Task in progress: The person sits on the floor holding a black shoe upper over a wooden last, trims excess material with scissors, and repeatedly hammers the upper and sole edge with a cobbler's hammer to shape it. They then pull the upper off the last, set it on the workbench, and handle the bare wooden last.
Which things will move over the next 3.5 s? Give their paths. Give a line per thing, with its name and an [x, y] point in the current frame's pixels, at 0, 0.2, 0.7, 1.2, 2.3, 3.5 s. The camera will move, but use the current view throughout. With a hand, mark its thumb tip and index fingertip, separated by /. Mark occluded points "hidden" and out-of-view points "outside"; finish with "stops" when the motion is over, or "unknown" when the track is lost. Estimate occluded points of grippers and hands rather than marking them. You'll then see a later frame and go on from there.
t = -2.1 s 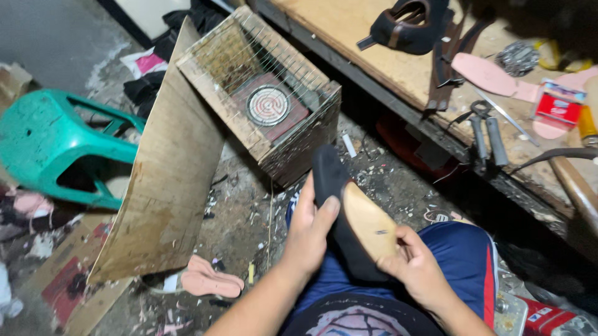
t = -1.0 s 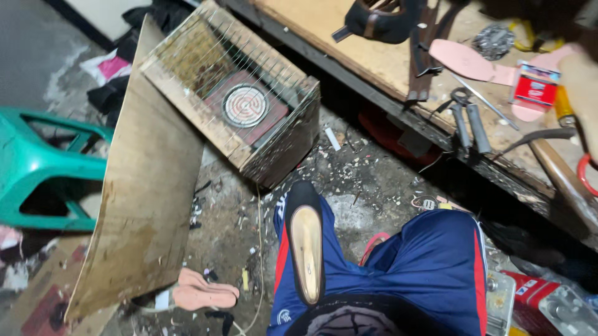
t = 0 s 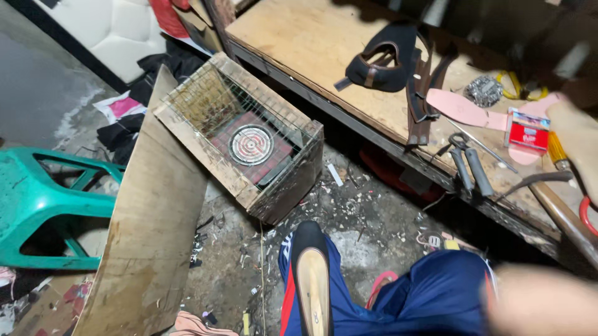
brown-edged black strap: [418, 93] [418, 93] [430, 83] [437, 95] [303, 246] [314, 269]
left hand: outside [301, 298]/[300, 290] [293, 305]/[291, 305] [296, 267]/[293, 258] [308, 247]/[313, 227] [304, 266]/[320, 256]

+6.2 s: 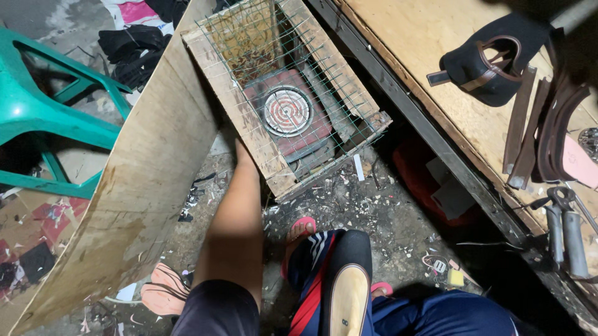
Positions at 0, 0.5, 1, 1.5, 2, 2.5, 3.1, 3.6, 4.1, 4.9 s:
brown-edged black strap: hidden [275, 121] [273, 127] [228, 228] [241, 268] [241, 252] [320, 312] [422, 327] [425, 326] [381, 304]
left hand: [239, 105]/[260, 98] [246, 105]/[264, 96] [262, 105]/[269, 101] [234, 199]/[238, 196] [251, 247]/[255, 243] [250, 246]/[254, 238] [334, 292]/[338, 280] [427, 334]/[438, 325] [427, 330]/[434, 318] [404, 334]/[408, 314]

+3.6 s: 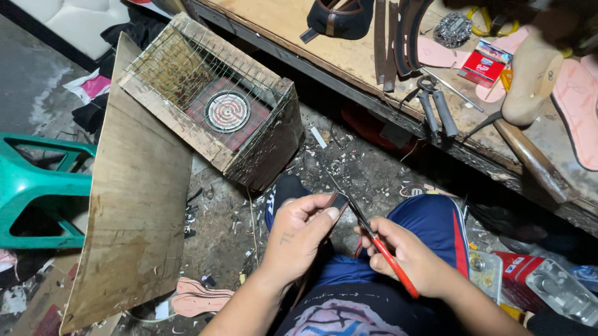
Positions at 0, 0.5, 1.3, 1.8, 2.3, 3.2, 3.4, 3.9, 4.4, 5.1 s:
brown-edged black strap: [332, 210] [335, 209] [292, 203] [265, 206] [272, 214] [273, 218] [340, 229] [312, 219] [302, 229] [300, 226]
red-handled scissors: [376, 241] [372, 231] [371, 232] [359, 238] [358, 233] hidden hidden hidden hidden hidden
left hand: [334, 211]/[346, 205] [334, 210]/[343, 202] [313, 215]/[317, 204] [309, 193]/[308, 186] [313, 201]/[311, 194] [317, 229]/[324, 222] [367, 263]/[368, 256] [311, 222]/[319, 227] [252, 216]/[256, 225] [279, 245]/[279, 246]
right hand: [370, 261]/[361, 235] [368, 251]/[365, 241] [359, 248]/[364, 233] [351, 254]/[347, 231] [352, 247]/[357, 244] unknown

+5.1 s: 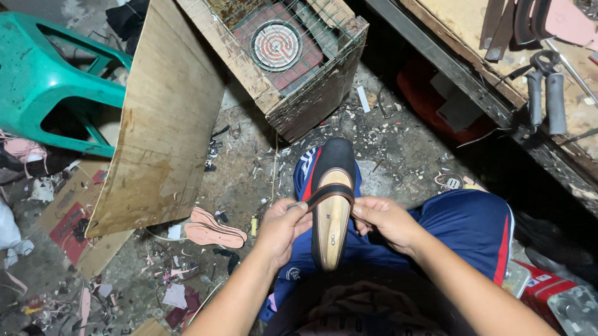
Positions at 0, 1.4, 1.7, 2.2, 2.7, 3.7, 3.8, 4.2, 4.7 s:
black shoe on wooden last: [332, 205] [405, 208] [390, 212] [389, 214] [389, 214] [385, 212] [385, 212] stops
brown-edged black strap: [331, 190] [378, 205] [391, 198] [387, 201] [391, 200] stops
left hand: [304, 203]/[304, 205] [379, 227]/[386, 181] [381, 234]/[388, 191] [386, 236]/[389, 195] [386, 235]/[389, 197] [386, 233]/[386, 201] [385, 232]/[385, 204] [385, 233]/[383, 221] [382, 229]/[380, 222]
right hand: [354, 208]/[348, 214] [391, 242]/[380, 221] [413, 214]/[413, 206] [403, 204]/[396, 196] [405, 208]/[399, 200] [406, 218]/[392, 204] stops

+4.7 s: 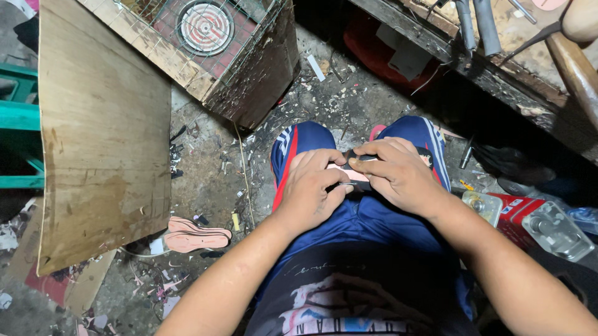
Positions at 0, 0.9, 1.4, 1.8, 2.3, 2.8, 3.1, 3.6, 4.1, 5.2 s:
black shoe on wooden last: [353, 174] [352, 174] [353, 173] [372, 170] [373, 170] [369, 158] [361, 157] [367, 156] [361, 158] [335, 176]
brown-edged black strap: [350, 159] [349, 163] [350, 165] [351, 170] [351, 169] [347, 158] [348, 156] [352, 148] [349, 152] [337, 177]
cobbler's hammer: [574, 67] [574, 67] [574, 67] [574, 67] [561, 63] [485, 142] [438, 185] [371, 178] [435, 179] [506, 149]
left hand: [347, 192]/[344, 185] [348, 188]/[339, 171] [341, 183]/[343, 163] [341, 177]/[345, 160] [354, 202]/[347, 153] [345, 190]/[343, 138] [350, 184]/[345, 139] [348, 183]/[344, 140] [348, 182]/[346, 141] [305, 153]/[351, 157]
right hand: [371, 177]/[353, 166] [358, 193]/[354, 165] [353, 190]/[352, 176] [471, 115]/[480, 99] [548, 93]/[579, 69] [463, 169]/[469, 156] [397, 206]/[398, 180] [384, 206]/[387, 176] [392, 194]/[398, 159] [489, 171]/[514, 144]

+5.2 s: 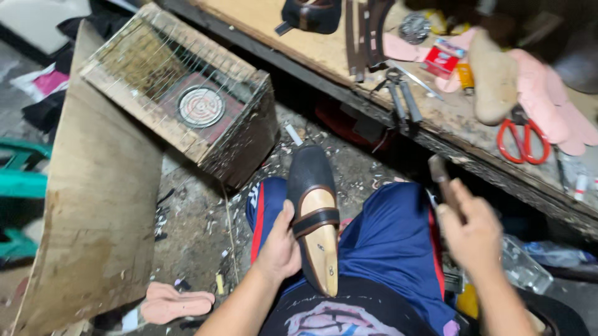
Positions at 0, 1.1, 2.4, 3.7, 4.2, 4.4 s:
black shoe on wooden last: [314, 219] [321, 193] [318, 197] hidden hidden hidden
brown-edged black strap: [316, 220] [327, 192] [337, 189] hidden hidden hidden
cobbler's hammer: [447, 189] [460, 121] [460, 121] hidden hidden hidden
left hand: [287, 200]/[326, 203] [318, 199]/[320, 182] [249, 193]/[290, 184] unknown
right hand: [442, 210]/[456, 186] [353, 221]/[347, 191] [368, 155]/[357, 160] [310, 77]/[322, 76] [313, 87]/[316, 83] [309, 84]/[314, 80]

